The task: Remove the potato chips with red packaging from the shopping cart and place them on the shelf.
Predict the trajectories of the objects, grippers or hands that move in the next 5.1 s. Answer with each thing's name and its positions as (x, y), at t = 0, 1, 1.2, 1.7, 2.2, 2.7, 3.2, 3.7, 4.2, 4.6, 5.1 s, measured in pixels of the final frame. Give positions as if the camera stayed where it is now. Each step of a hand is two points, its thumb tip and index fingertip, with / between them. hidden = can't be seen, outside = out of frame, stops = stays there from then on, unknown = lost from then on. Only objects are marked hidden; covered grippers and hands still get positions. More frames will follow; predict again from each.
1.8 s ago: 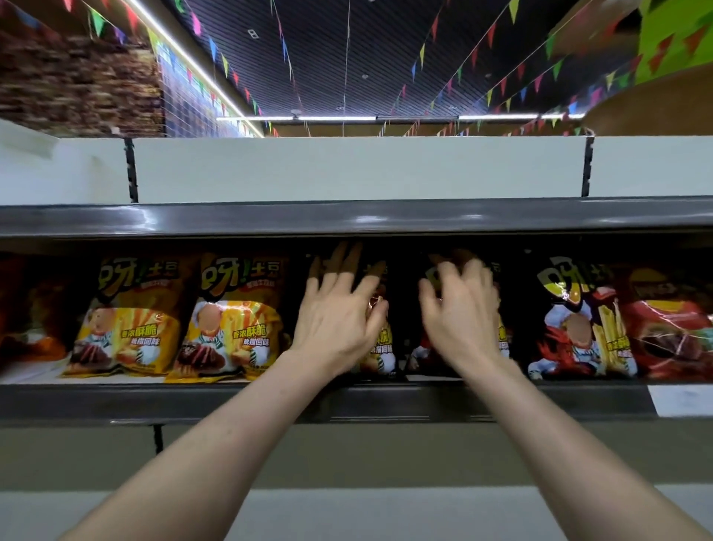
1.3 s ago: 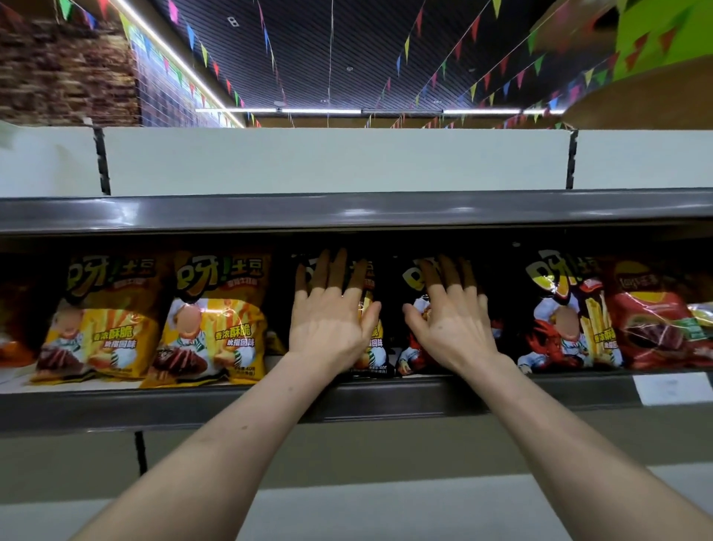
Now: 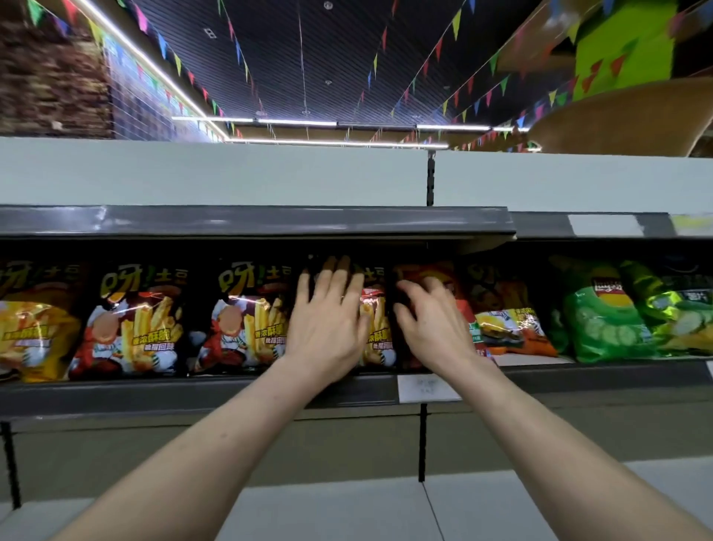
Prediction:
orange and black potato snack bag: (505, 312) (505, 312) (505, 312) (505, 312) (499, 307) (492, 307) (481, 311) (490, 311) (492, 310) (501, 310) (495, 315)
left hand: (367, 311)/(352, 281) (403, 329)/(375, 296) (388, 322)/(359, 305) (440, 319)/(419, 293) (506, 291)/(486, 300) (512, 308)/(467, 308) (482, 254)/(484, 273) (494, 287)/(495, 306) (488, 296)/(484, 313) (522, 316)/(497, 287) (598, 319)/(580, 284)
right hand: (396, 300)/(400, 275) (431, 300)/(459, 280) (406, 320)/(416, 313) (460, 322)/(457, 308) (527, 294)/(528, 306) (533, 291)/(508, 308) (514, 283)/(497, 303) (519, 298)/(505, 313) (535, 296)/(524, 310) (532, 301)/(530, 284) (593, 303)/(592, 289)

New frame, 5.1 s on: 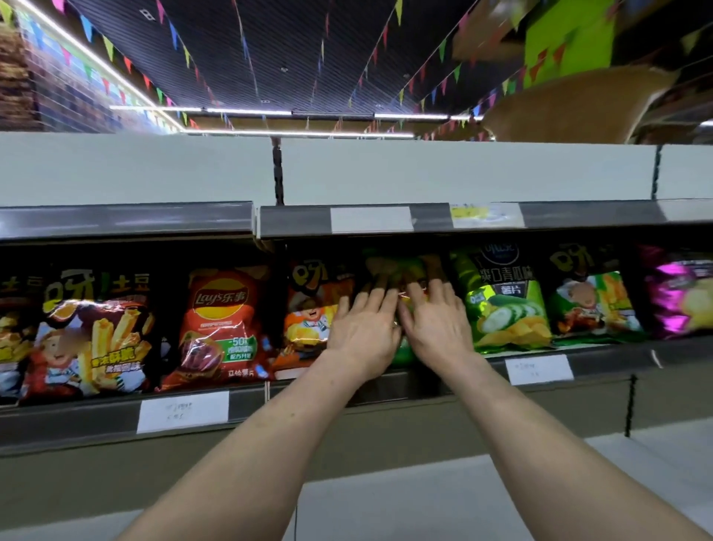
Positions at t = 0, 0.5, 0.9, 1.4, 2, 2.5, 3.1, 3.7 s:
left hand: (399, 319)/(393, 281) (450, 287)/(415, 271) (456, 291)/(417, 287) (524, 300)/(483, 268) (600, 317)/(576, 269) (607, 318)/(592, 260) (699, 266)/(673, 231) outside/(667, 263)
right hand: (400, 301)/(411, 285) (499, 285)/(516, 263) (498, 291)/(508, 275) (518, 288)/(510, 261) (608, 297)/(605, 264) (613, 295)/(605, 261) (704, 265)/(696, 246) outside

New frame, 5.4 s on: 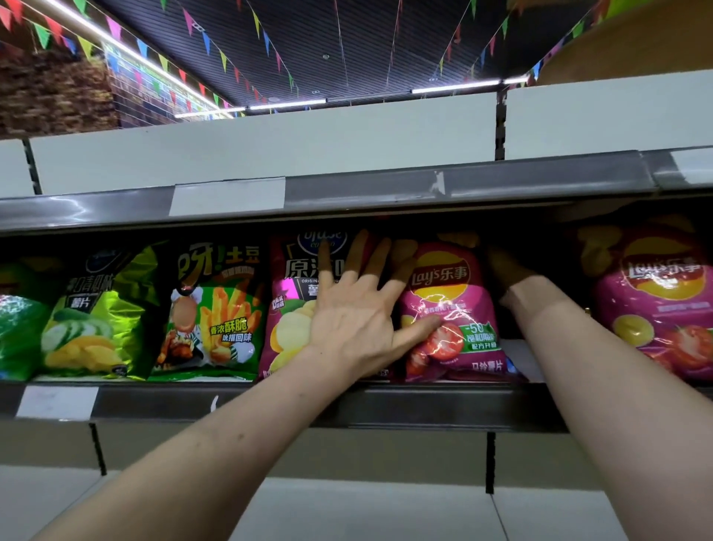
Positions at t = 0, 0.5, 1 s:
left hand: (445, 314)/(402, 280) (370, 295)/(351, 274) (381, 302)/(356, 262)
right hand: (457, 246)/(449, 248) (414, 284)/(432, 299) (400, 295)/(426, 283)

